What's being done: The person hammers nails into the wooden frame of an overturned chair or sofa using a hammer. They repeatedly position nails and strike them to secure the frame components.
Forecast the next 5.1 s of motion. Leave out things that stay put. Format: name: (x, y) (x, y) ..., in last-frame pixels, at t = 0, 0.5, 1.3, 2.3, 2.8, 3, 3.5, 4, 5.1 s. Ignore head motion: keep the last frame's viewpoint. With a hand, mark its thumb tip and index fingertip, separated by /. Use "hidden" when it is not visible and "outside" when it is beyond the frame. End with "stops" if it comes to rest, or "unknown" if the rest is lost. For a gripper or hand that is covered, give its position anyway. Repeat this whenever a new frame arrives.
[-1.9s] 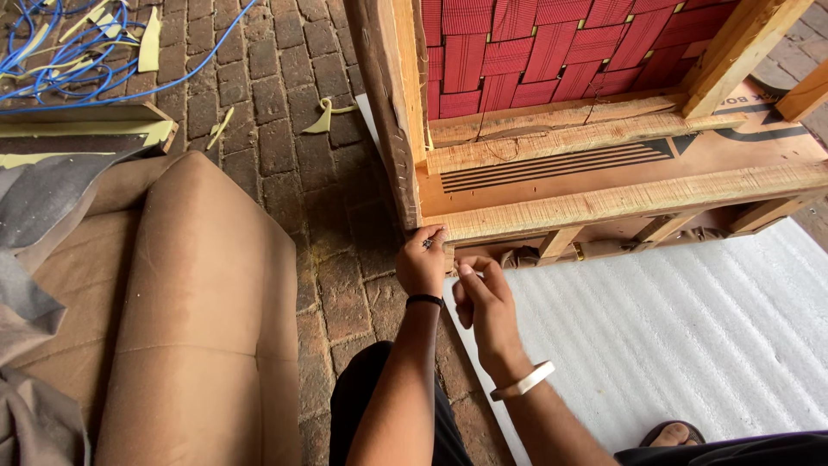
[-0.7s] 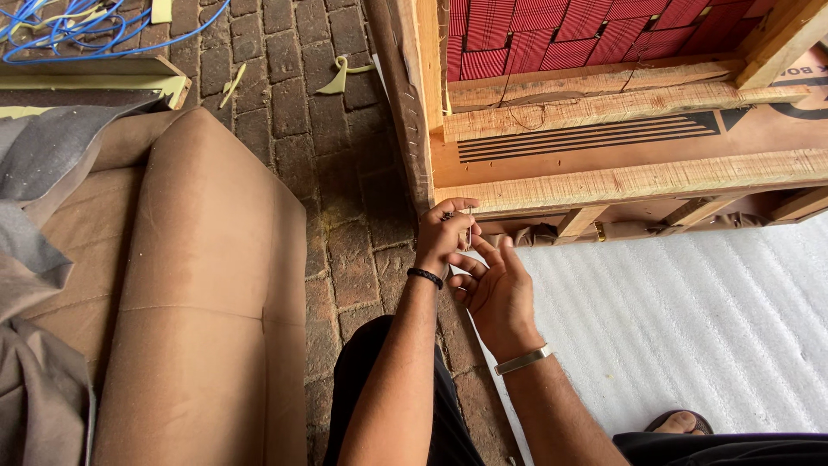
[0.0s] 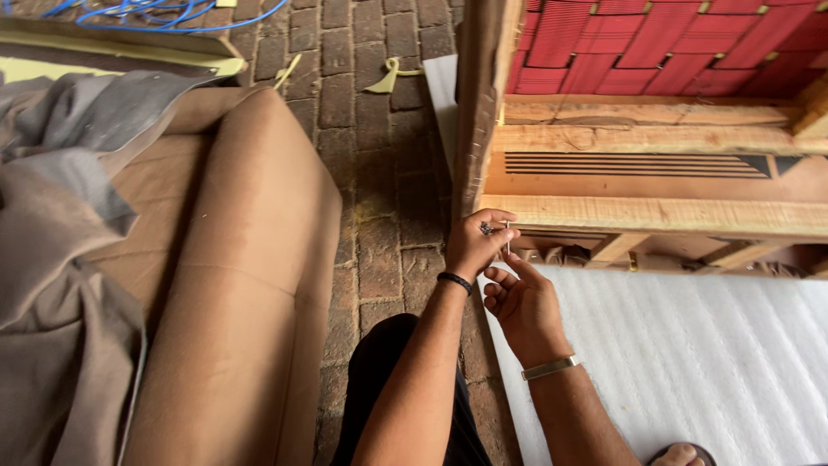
wooden-handled hammer: hidden hidden hidden hidden hidden hidden (418, 123) (663, 331) (550, 264)
bunch of nails: (486, 228) (463, 232) (435, 247) (420, 282) (374, 254) (378, 256) (406, 243) (464, 231) (489, 228)
single steel nail: (508, 237) (484, 237) (474, 257) hidden hidden hidden hidden hidden (506, 214)
left hand: (513, 231)/(516, 219) (486, 229)/(488, 217) (469, 240)/(462, 240) (403, 235)/(411, 233) (398, 235)/(392, 233) (402, 242)/(396, 241) (430, 228)/(426, 227) (494, 216)/(489, 215) (504, 213)/(499, 208)
right hand: (512, 257)/(503, 258) (460, 257)/(451, 254) (183, 262)/(176, 266) (39, 113)/(66, 148) unknown

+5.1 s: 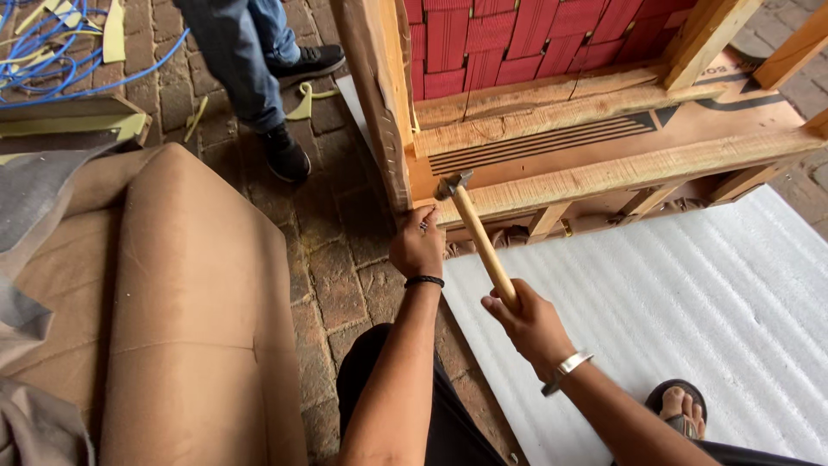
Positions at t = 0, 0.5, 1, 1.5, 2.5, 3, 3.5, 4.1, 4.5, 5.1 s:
wooden-handled hammer: (484, 249) (476, 246) (478, 241) (484, 240) (608, 154) (522, 229) (476, 250) (556, 154) (513, 199) (485, 248)
bunch of nails: (424, 228) (424, 222) (421, 221) (388, 162) (378, 190) (401, 247) hidden hidden hidden hidden
left hand: (434, 210)/(429, 207) (428, 213)/(429, 207) (431, 212)/(430, 209) (413, 135)/(389, 152) (399, 175)/(389, 166) (413, 244)/(387, 213) (413, 245)/(392, 219) (417, 247)/(399, 218) stops
right hand: (485, 302)/(493, 308) (493, 289)/(485, 306) (495, 288)/(498, 318) (502, 288)/(499, 317) (568, 267)/(543, 278) (505, 264)/(504, 275) (496, 277)/(490, 310) (541, 259)/(525, 281) (528, 269)/(519, 298) (489, 264)/(491, 289)

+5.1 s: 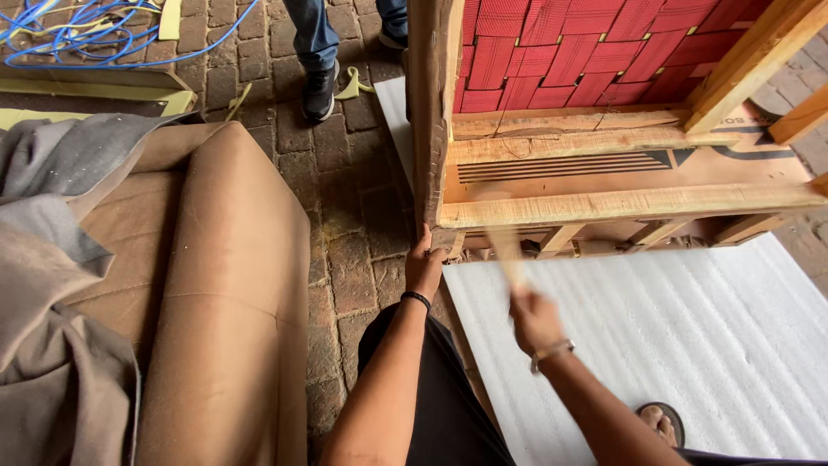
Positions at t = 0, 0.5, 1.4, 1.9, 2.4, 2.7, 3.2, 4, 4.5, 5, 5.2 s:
wooden-handled hammer: (510, 256) (497, 262) (513, 262) (650, 266) (651, 268) (636, 259) (637, 253) outside (766, 216) (779, 189) (648, 257)
bunch of nails: hidden hidden (432, 273) (543, 212) (564, 204) (563, 204) (566, 207) (507, 196) stops
single steel nail: hidden hidden hidden (591, 223) (620, 212) (621, 208) (619, 209) (605, 214) stops
left hand: (441, 255)/(427, 227) (440, 251)/(428, 217) (430, 250)/(435, 258) (571, 214)/(569, 213) (587, 205)/(588, 206) (588, 207)/(589, 206) (586, 211)/(589, 209) (532, 190)/(534, 192) stops
right hand: (513, 270)/(510, 295) (510, 285)/(507, 321) (526, 281)/(522, 317) (646, 298)/(623, 324) (656, 302)/(629, 310) (645, 297)/(622, 307) (644, 292)/(623, 319) (769, 283)/(720, 280) (739, 288)/(704, 290) (742, 284)/(699, 288) (667, 271)/(656, 297)

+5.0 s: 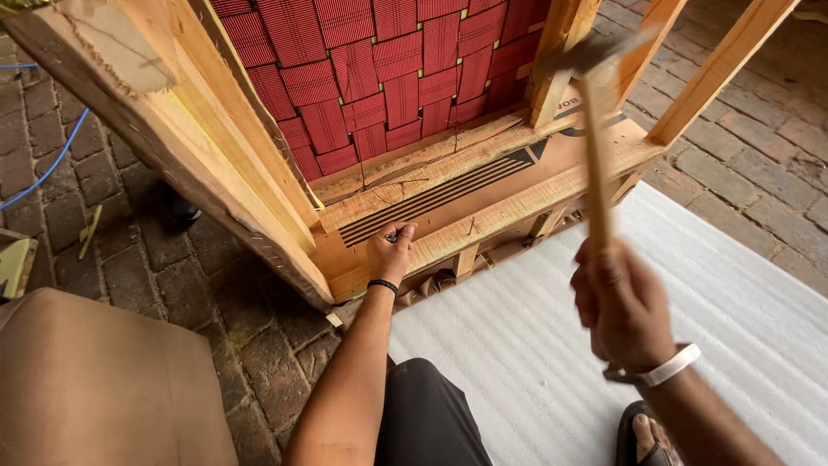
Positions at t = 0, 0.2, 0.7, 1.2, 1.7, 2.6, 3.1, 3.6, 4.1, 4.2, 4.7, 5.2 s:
wooden-handled hammer: (598, 168) (526, 261) (523, 265) (533, 351) (529, 334) (498, 299) (495, 318) (513, 286) (530, 245) (530, 275) (515, 248) (564, 221)
right hand: (604, 267)/(576, 278) (545, 270)/(549, 296) (532, 273)/(532, 304) (545, 357)/(521, 384) (537, 333)/(517, 356) (510, 299)/(492, 316) (465, 304)/(462, 329) (511, 327)/(521, 333) (552, 234)/(567, 235) (543, 241)/(558, 239) (547, 255)/(555, 254) (564, 274)/(553, 288)

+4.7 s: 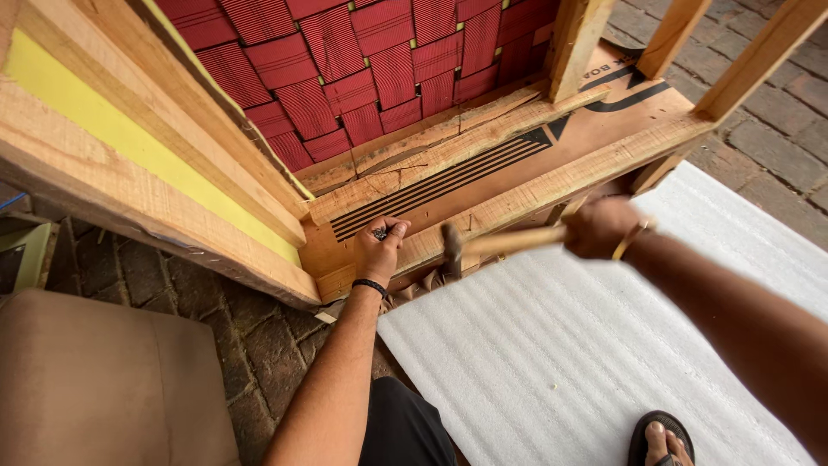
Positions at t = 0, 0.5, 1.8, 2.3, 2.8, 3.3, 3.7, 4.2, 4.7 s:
wooden-handled hammer: (528, 239) (577, 219) (722, 165) (509, 357) (499, 320) (476, 309) (489, 302) (643, 213) (689, 200)
right hand: (565, 248)/(574, 247) (572, 286)/(561, 298) (667, 284)/(613, 290) (524, 364)/(504, 404) (515, 317)/(506, 362) (483, 331)/(465, 364) (491, 331)/(480, 357) (573, 295)/(552, 294) (585, 281)/(557, 292)

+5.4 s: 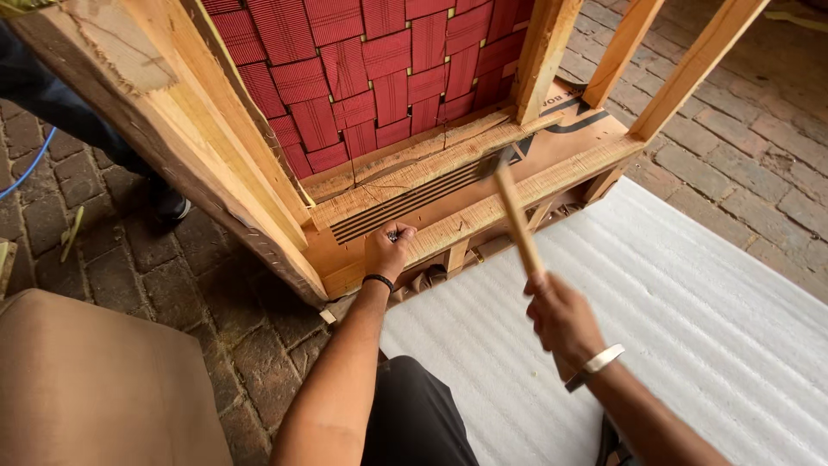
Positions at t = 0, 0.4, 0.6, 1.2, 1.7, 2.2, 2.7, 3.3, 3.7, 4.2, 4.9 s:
wooden-handled hammer: (524, 241) (535, 269) (729, 177) (632, 190) (528, 263) (508, 276) (507, 281) (566, 232) (589, 218) (573, 155) (582, 155)
bunch of nails: (393, 236) (390, 235) (389, 235) (385, 235) (384, 236) (383, 236) (378, 236) (384, 238) hidden hidden (528, 211)
left hand: (411, 229)/(412, 232) (411, 227)/(414, 230) (407, 229)/(410, 231) (405, 230)/(409, 232) (404, 229)/(407, 232) (404, 228)/(407, 231) (393, 233)/(386, 227) (404, 229)/(407, 233) (419, 214)/(418, 231) (549, 192)/(557, 200) (553, 207)/(551, 209)
right hand: (541, 274)/(530, 301) (536, 281)/(527, 311) (652, 241)/(602, 238) (564, 251)/(544, 267) (533, 265)/(527, 294) (523, 281)/(524, 315) (515, 291)/(519, 327) (588, 252)/(601, 278) (593, 257)/(598, 261) (560, 201)/(558, 205) (562, 198)/(565, 205)

